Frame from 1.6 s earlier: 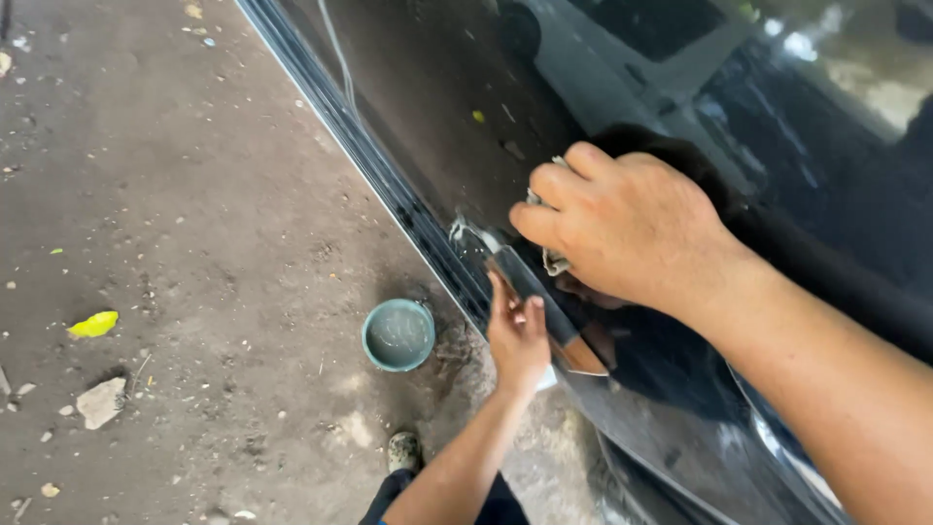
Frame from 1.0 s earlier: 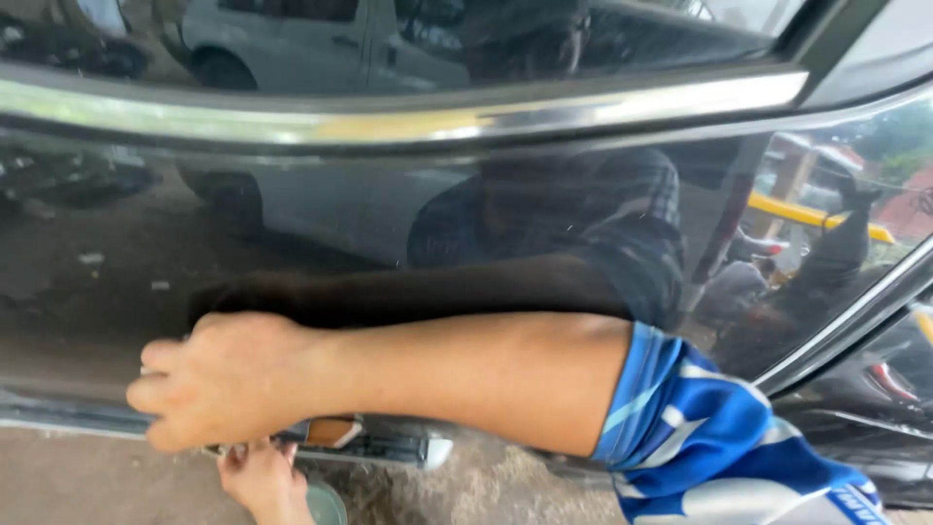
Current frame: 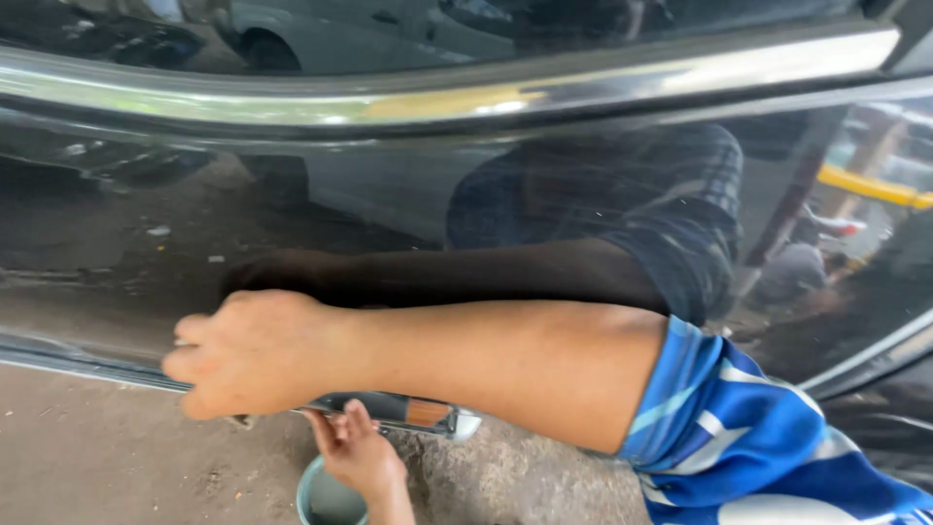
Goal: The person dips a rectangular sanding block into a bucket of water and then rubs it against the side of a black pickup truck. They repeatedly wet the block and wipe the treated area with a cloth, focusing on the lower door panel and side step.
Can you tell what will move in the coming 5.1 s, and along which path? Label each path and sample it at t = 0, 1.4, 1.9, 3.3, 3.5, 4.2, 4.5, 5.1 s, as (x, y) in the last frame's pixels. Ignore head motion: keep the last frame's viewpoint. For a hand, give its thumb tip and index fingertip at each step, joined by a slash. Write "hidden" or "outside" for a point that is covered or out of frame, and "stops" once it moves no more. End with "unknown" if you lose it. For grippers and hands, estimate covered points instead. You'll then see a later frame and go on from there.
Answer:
rectangular wooden sanding block with dark sandpaper: (375, 407) (326, 380) (364, 379) (337, 377) (370, 389) (351, 377) (375, 386) (381, 383)
crumpled gray cloth: (238, 419) (204, 400) (206, 393) (212, 396) (215, 401) (214, 394) (221, 399) (204, 370)
left hand: (336, 410)/(302, 400) (305, 376)/(273, 372) (324, 377)/(287, 372) (316, 379)/(283, 374) (339, 384)/(299, 382) (323, 378)/(290, 374) (349, 382)/(312, 381) (356, 372)/(349, 374)
right hand: (233, 406)/(235, 397) (204, 386)/(200, 377) (203, 378)/(199, 371) (204, 382)/(204, 377) (209, 380)/(208, 375) (212, 375)/(206, 372) (221, 384)/(217, 378) (215, 378)/(180, 354)

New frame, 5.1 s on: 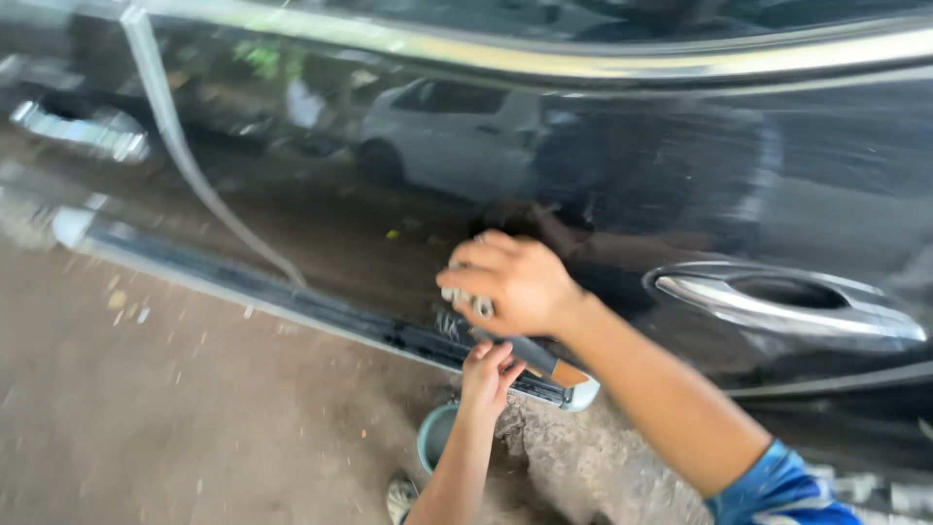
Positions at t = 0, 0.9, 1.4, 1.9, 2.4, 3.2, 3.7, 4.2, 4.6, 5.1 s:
rectangular wooden sanding block with dark sandpaper: (528, 356) (471, 413) (492, 393) (510, 371) hidden hidden hidden (499, 369) (502, 380) (467, 354)
crumpled gray cloth: (466, 299) (501, 402) (469, 368) (488, 362) (566, 402) (603, 395) (630, 384) (665, 370) (630, 313) (572, 296)
left hand: (506, 343)/(498, 344) (475, 393)/(490, 380) (483, 398)/(479, 373) (474, 387)/(483, 377) (538, 403)/(550, 398) (565, 391)/(583, 385) (557, 398)/(548, 389) (627, 362)/(620, 351) (616, 313)/(626, 319) (551, 304)/(584, 309)
right hand: (471, 308)/(453, 283) (506, 405)/(518, 383) (452, 408)/(480, 391) (510, 377)/(501, 361) (528, 369)/(521, 359) (541, 361)/(534, 360) (543, 354)/(536, 348) (535, 384)/(534, 379) (517, 384)/(518, 378) (485, 371)/(503, 369)

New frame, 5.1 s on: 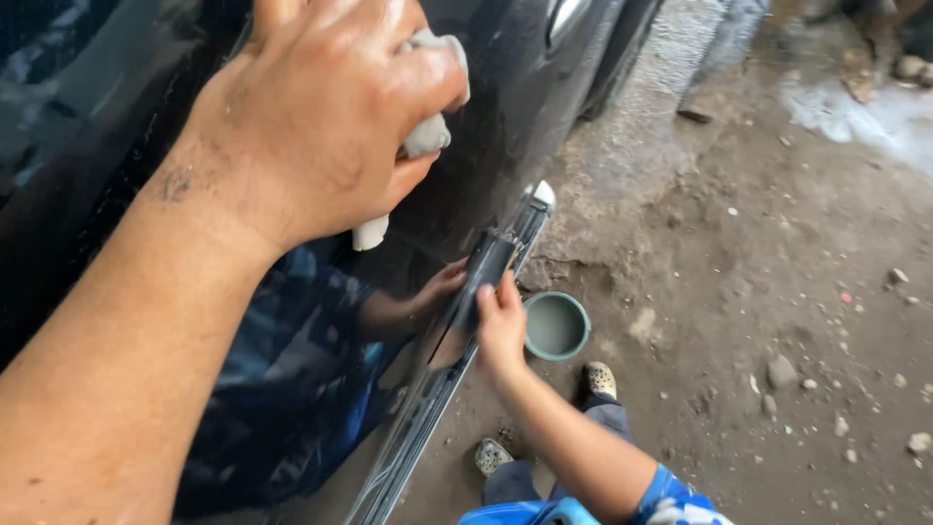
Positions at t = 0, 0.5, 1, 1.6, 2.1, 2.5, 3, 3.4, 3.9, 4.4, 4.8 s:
rectangular wooden sanding block with dark sandpaper: (472, 296) (477, 286) (489, 306) (486, 267) (448, 318) (445, 310) (472, 277) (451, 318) (474, 275) (448, 327) (468, 310)
crumpled gray cloth: (424, 124) (388, 169) (405, 233) (423, 295) (412, 307) (406, 301) (399, 301) (376, 302) (375, 303) (416, 311) (436, 301)
left hand: (431, 153)/(440, 109) (407, 183)/(416, 134) (451, 261)/(452, 260) (396, 266)/(388, 269) (380, 280)/(369, 275) (368, 299)/(367, 278) (375, 311)/(377, 285) (371, 317)/(383, 284) (373, 308)/(387, 277) (384, 324)/(389, 290) (397, 308)/(405, 286)
right hand: (491, 279)/(492, 261) (481, 285)/(499, 259) (491, 304)/(506, 278) (491, 274)/(513, 252) (468, 304)/(496, 278) (468, 292)/(491, 265) (477, 280)/(504, 254) (462, 306)/(493, 278) (481, 269)/(498, 245) (463, 318)/(493, 292) (476, 303)/(507, 279)

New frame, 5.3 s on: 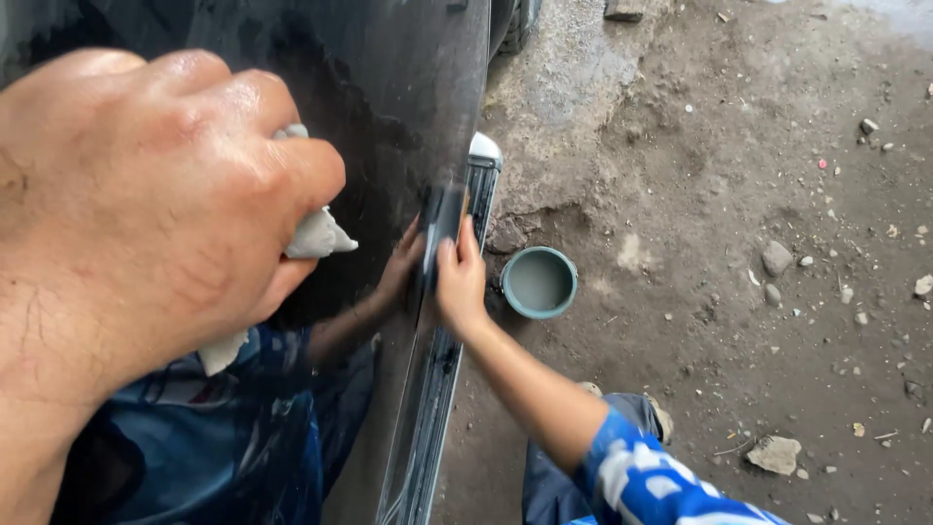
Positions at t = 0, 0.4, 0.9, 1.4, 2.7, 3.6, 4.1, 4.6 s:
rectangular wooden sanding block with dark sandpaper: (440, 254) (424, 308) (434, 271) (407, 257) (431, 202) (443, 296) (456, 232) (441, 234)
crumpled gray cloth: (312, 235) (320, 240) (316, 261) (238, 245) (283, 210) (371, 235) (356, 228) (325, 204)
left hand: (286, 258)/(268, 215) (289, 252)/(275, 209) (305, 271)/(276, 236) (275, 248)/(257, 203) (301, 235)/(291, 181) (336, 271)/(318, 213) (332, 253)/(307, 202) (318, 223)/(302, 174)
right hand: (441, 252)/(461, 221) (435, 290)/(458, 255) (438, 265)/(459, 227) (417, 246)/(440, 203) (440, 210)/(460, 175) (454, 285)/(478, 244) (460, 223)/(478, 191) (448, 233)/(468, 193)

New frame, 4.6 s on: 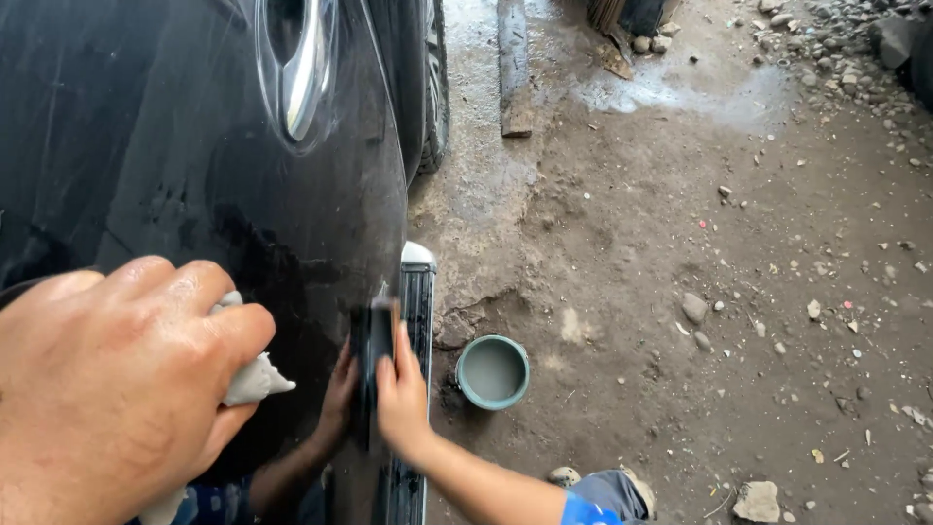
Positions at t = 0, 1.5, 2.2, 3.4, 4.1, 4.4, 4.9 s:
rectangular wooden sanding block with dark sandpaper: (378, 372) (377, 402) (386, 388) (382, 403) (391, 410) (403, 368) (403, 418)
crumpled gray cloth: (251, 379) (250, 390) (261, 392) (302, 345) (307, 329) (315, 334) (325, 324)
left hand: (244, 396)/(232, 358) (275, 378)/(275, 332) (280, 401)/(277, 352) (235, 340)/(220, 357) (248, 319)/(231, 337) (265, 320)/(247, 338) (274, 313)/(251, 340)
right hand: (384, 370)/(401, 331) (388, 382)/(407, 344) (393, 375)/(415, 342) (390, 392)/(414, 356) (401, 387)/(423, 349) (406, 371)/(426, 333) (411, 397)/(431, 353)

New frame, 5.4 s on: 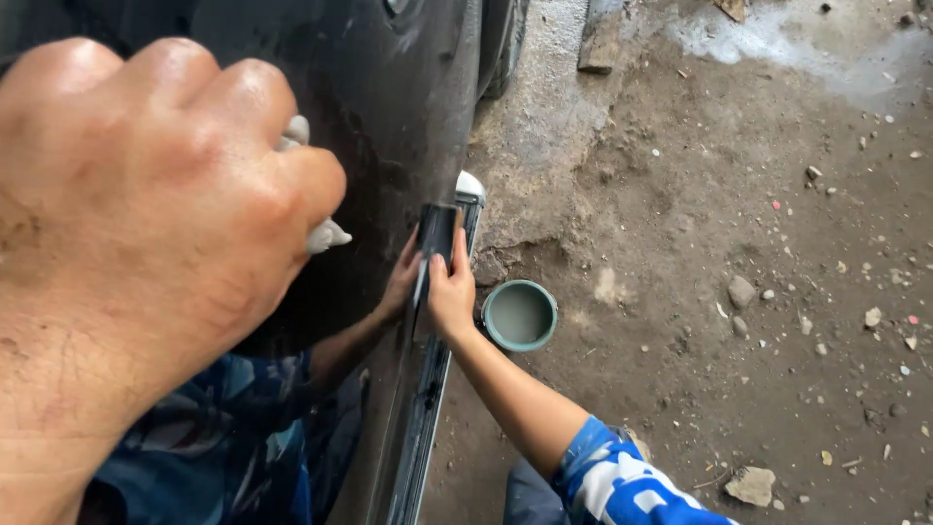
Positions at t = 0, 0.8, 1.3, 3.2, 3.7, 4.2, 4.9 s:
rectangular wooden sanding block with dark sandpaper: (432, 267) (507, 374) (504, 412) hidden (452, 428) (454, 343) (454, 304)
crumpled gray cloth: (322, 232) (147, 276) (456, 441) hidden hidden (430, 358) (452, 257)
left hand: (321, 215)/(280, 215) (208, 315)/(143, 266) (481, 469)/(449, 418) unknown
right hand: (431, 273)/(457, 239) (504, 382)/(517, 344) (497, 439)/(519, 393) outside/(651, 484) (462, 461)/(465, 397) (472, 350)/(464, 324) (458, 289)/(466, 260)

